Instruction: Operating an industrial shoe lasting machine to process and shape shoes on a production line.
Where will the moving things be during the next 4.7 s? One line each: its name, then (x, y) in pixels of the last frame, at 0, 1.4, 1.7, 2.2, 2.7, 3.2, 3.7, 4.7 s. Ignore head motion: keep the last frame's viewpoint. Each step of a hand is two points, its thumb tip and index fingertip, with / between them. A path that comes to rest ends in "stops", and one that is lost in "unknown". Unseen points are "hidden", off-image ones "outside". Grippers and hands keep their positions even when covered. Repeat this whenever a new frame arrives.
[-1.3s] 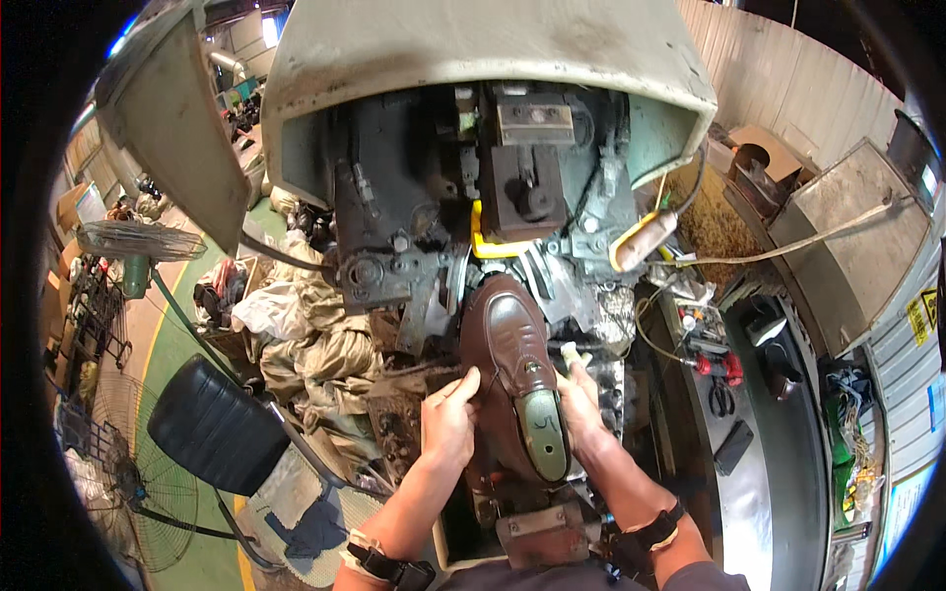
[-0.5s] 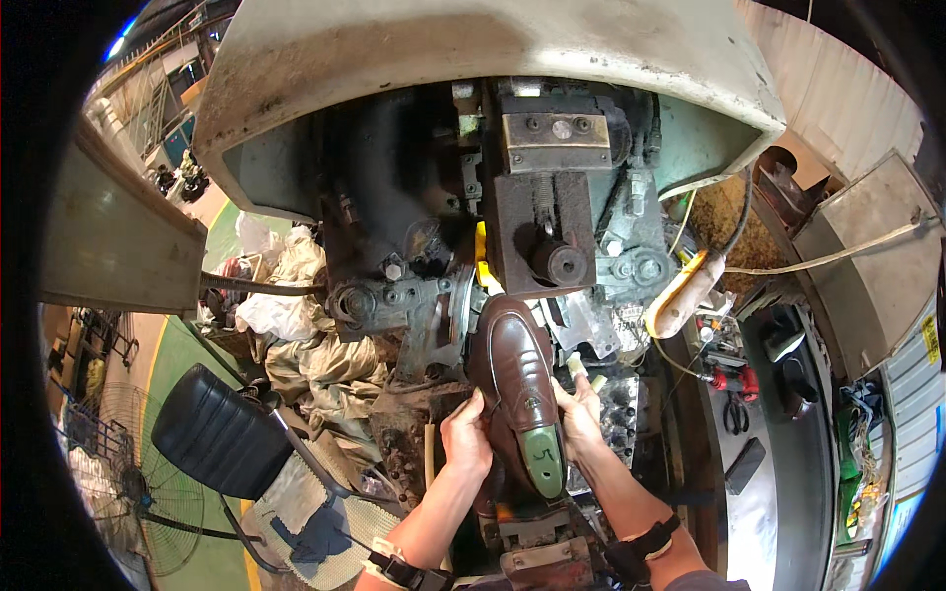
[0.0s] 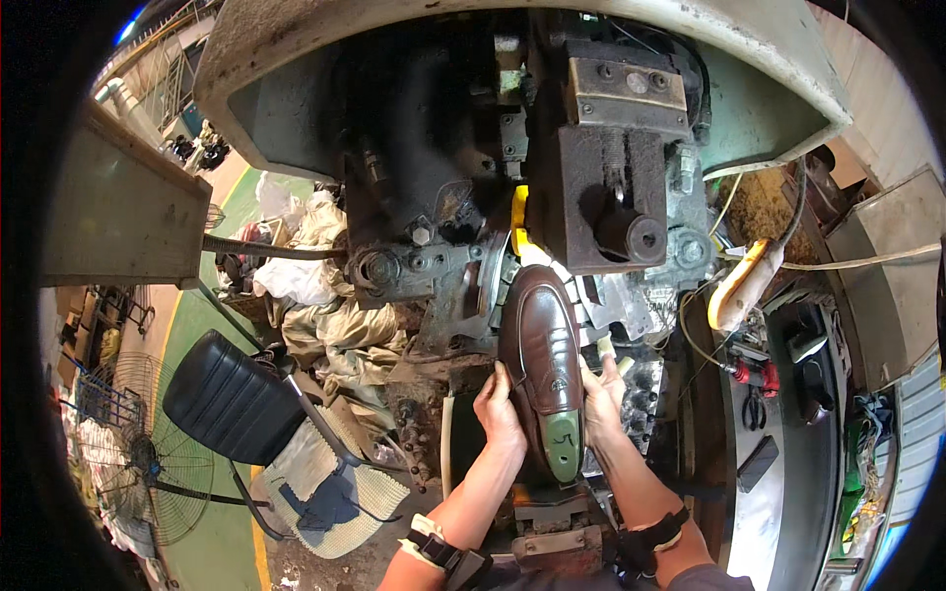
brown leather shoe on green last: (544, 369) (561, 395) stops
brown leather shoe on green last: hidden (504, 457) (507, 437) (427, 517) (633, 536) (750, 559) (779, 590) outside
brown leather shoe upper: (814, 393) (814, 393) (814, 393) (814, 393) (814, 393) (814, 393) (814, 393) (788, 532)
green shoe last with white insole: (806, 341) (806, 341) (806, 341) (806, 341) (806, 341) (806, 341) (806, 341) (802, 366)
left hand: (498, 365)/(513, 365) (471, 439)/(460, 419) (512, 452)/(490, 413) (398, 499)/(388, 468) (549, 425)/(570, 416) (745, 494)/(739, 498) (774, 521)/(767, 508) (787, 382)/(795, 356)
right hand: (578, 360)/(596, 339) (698, 408)/(699, 403) (682, 411)/(685, 395) (626, 505)/(631, 477) outside/(685, 546) outside/(781, 565) outside (780, 567)/(778, 556)

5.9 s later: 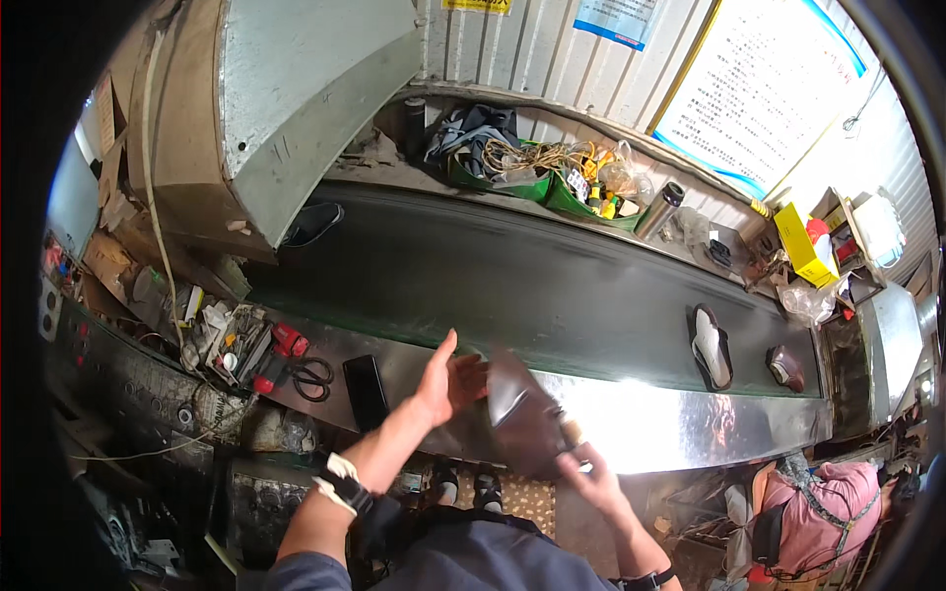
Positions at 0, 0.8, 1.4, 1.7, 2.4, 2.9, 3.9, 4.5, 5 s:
brown leather shoe upper: (525, 415) (500, 436) (494, 453) (424, 493) outside outside outside outside outside
green shoe last with white insole: (470, 387) (530, 481) (525, 504) (469, 558) outside outside outside outside outside
left hand: (463, 344)/(485, 362) (487, 385)/(464, 388) (473, 402)/(453, 406) (352, 451)/(347, 454) outside outside outside outside outside
right hand: (560, 458)/(563, 450) (519, 504)/(536, 466) (531, 463)/(541, 435) (443, 480)/(438, 441) outside/(224, 570) (203, 585)/(201, 568) (208, 572)/(199, 554) stops

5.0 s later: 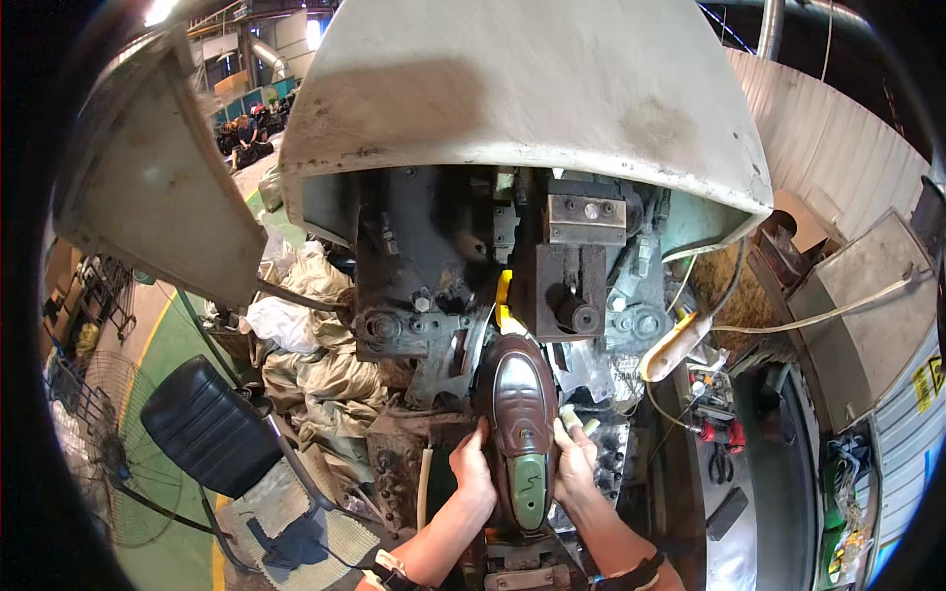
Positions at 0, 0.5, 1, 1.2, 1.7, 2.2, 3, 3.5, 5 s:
brown leather shoe on green last: hidden hidden hidden hidden (453, 590) outside outside hidden hidden
brown leather shoe upper: (792, 430) (792, 430) (792, 430) (792, 430) (792, 430) (792, 430) (792, 430) (792, 430) outside
green shoe last with white insole: hidden hidden hidden hidden hidden (784, 390) (784, 390) (784, 390) (812, 491)
left hand: (483, 415)/(493, 425) (479, 415)/(491, 425) (483, 490)/(467, 486) (487, 515)/(460, 500) (425, 565)/(412, 533) (499, 494)/(523, 475) (678, 574)/(671, 561) (715, 529)/(715, 514) (764, 506)/(778, 504)
right hand: (556, 420)/(561, 407) (555, 417)/(557, 410) (572, 428)/(568, 424) (584, 433)/(582, 429) (569, 508)/(577, 480) outside/(646, 590) outside outside outside

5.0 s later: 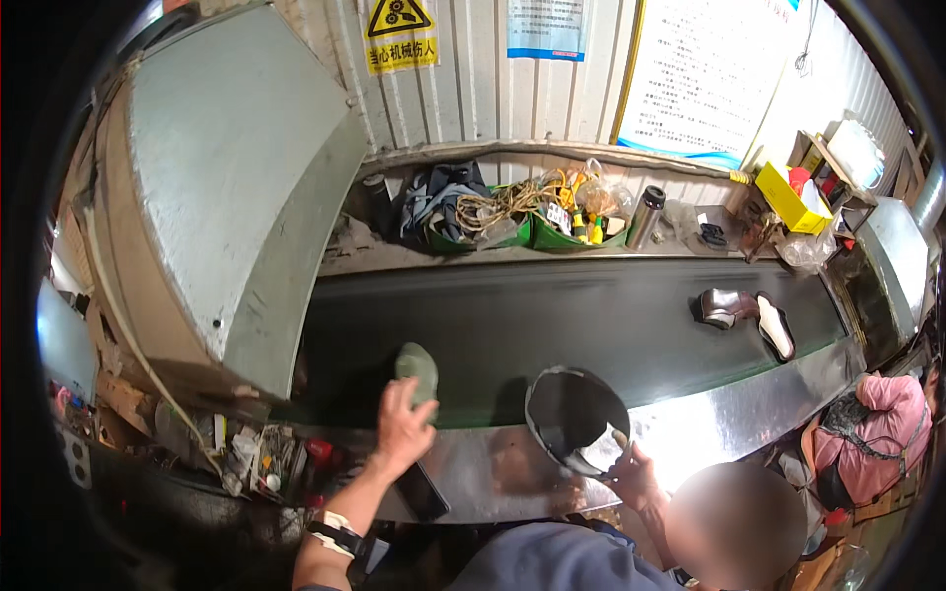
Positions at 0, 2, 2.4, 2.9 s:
brown leather shoe upper: (578, 421) (585, 440) (531, 454) (549, 478)
green shoe last with white insole: (415, 380) (528, 474) (563, 493) (601, 518)
left hand: (431, 423)/(435, 401) (532, 409)/(521, 425) (494, 420)/(490, 423) (507, 444)/(504, 454)
right hand: (640, 444)/(617, 442) (644, 473)/(638, 464) (578, 522)/(574, 509) (594, 530)/(596, 494)

